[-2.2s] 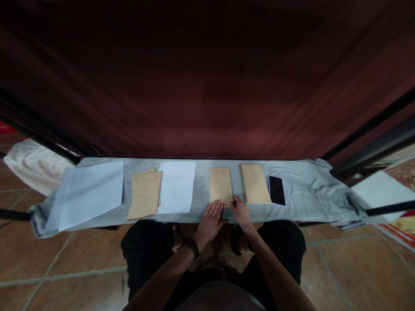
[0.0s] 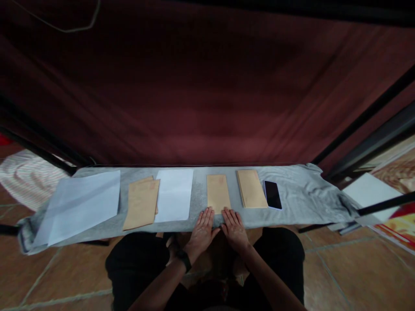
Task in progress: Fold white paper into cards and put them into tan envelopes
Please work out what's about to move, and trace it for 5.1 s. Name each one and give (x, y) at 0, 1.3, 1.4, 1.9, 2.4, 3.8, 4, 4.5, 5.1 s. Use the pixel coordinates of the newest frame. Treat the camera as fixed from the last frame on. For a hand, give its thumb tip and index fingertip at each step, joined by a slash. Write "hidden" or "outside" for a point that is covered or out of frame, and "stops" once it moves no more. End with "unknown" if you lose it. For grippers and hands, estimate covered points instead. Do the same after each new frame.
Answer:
left hand: (218, 229)/(215, 211) (220, 232)/(222, 214) (221, 232)/(223, 213) (215, 229)/(220, 212) (226, 209)/(228, 198) (220, 232)/(218, 213) (220, 231)/(219, 214) (220, 229)/(219, 213) (228, 209)/(228, 198)

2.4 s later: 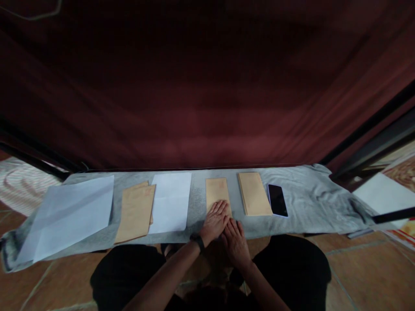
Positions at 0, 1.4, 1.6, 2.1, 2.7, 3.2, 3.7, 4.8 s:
left hand: (227, 217)/(229, 204) (220, 243)/(218, 223) (220, 242)/(219, 223) (221, 240)/(219, 222) (229, 217)/(229, 204) (229, 199)/(228, 188) (225, 206)/(226, 197) (217, 240)/(215, 220)

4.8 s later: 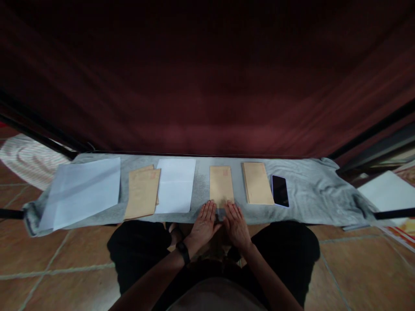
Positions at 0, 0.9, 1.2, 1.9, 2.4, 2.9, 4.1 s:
tan paper envelope: (221, 185) (221, 185) (221, 185) (240, 180) (227, 188) stops
right hand: (226, 219)/(225, 206) (227, 219)/(224, 207) (228, 220)/(224, 206) (236, 197)/(234, 203) (229, 206)/(224, 212) (225, 220)/(225, 207) (231, 221)/(232, 207)

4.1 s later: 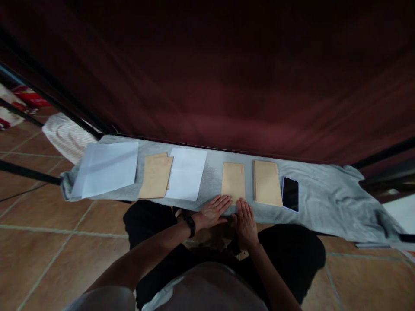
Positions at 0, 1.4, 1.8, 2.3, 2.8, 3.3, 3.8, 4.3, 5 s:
tan paper envelope: (233, 182) (234, 180) (235, 173) (230, 179) (233, 183) (233, 183) (233, 183) (234, 182) (236, 185)
left hand: (228, 222)/(233, 203) (224, 208)/(230, 200) (226, 199)/(231, 187) (231, 198)/(230, 201) (230, 208)/(233, 207) (228, 218)/(229, 202) (222, 206)/(225, 197) unknown
right hand: (235, 215)/(237, 201) (242, 198)/(242, 199) (237, 195)/(236, 189) (232, 209)/(231, 196) (234, 215)/(234, 201) (235, 218)/(234, 205) (230, 220)/(228, 204) (231, 216)/(230, 202) (243, 205)/(244, 211)

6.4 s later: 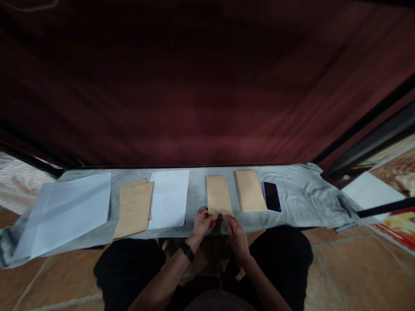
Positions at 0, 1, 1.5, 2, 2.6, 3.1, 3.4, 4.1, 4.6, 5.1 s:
left hand: (217, 215)/(213, 215) (230, 215)/(230, 203) (228, 192)/(230, 184) (225, 224)/(228, 211) (217, 238)/(219, 220) (217, 239)/(219, 221) (217, 239)/(219, 221) (220, 235)/(223, 219) (220, 235)/(222, 218) (213, 214)/(213, 213)
right hand: (227, 224)/(224, 218) (230, 233)/(228, 218) (231, 233)/(225, 218) (227, 234)/(224, 219) (230, 234)/(225, 219) (231, 234)/(225, 220) (230, 234)/(225, 220) (231, 214)/(231, 211) stops

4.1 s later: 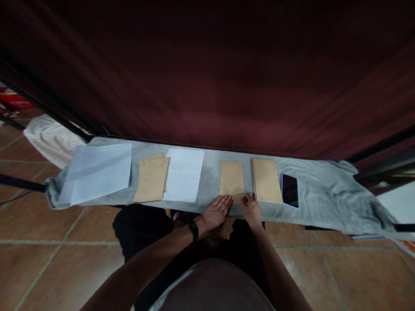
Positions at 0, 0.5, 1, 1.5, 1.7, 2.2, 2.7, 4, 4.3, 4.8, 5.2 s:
left hand: (228, 217)/(233, 203) (229, 217)/(232, 201) (225, 196)/(224, 196) (224, 189)/(225, 185) (238, 193)/(240, 185) (232, 172)/(232, 166) (219, 183)/(218, 178) (237, 212)/(240, 197) (233, 220)/(236, 201) (230, 224)/(235, 207) (230, 223)/(234, 207)
right hand: (242, 199)/(242, 197) (240, 200)/(242, 197) (241, 200)/(242, 198) (236, 202)/(236, 205) (237, 202)/(236, 205) (244, 195)/(241, 199) (233, 204)/(228, 194) (234, 211)/(234, 198) (236, 211)/(239, 197) (235, 219)/(236, 204) (236, 220)/(235, 206)

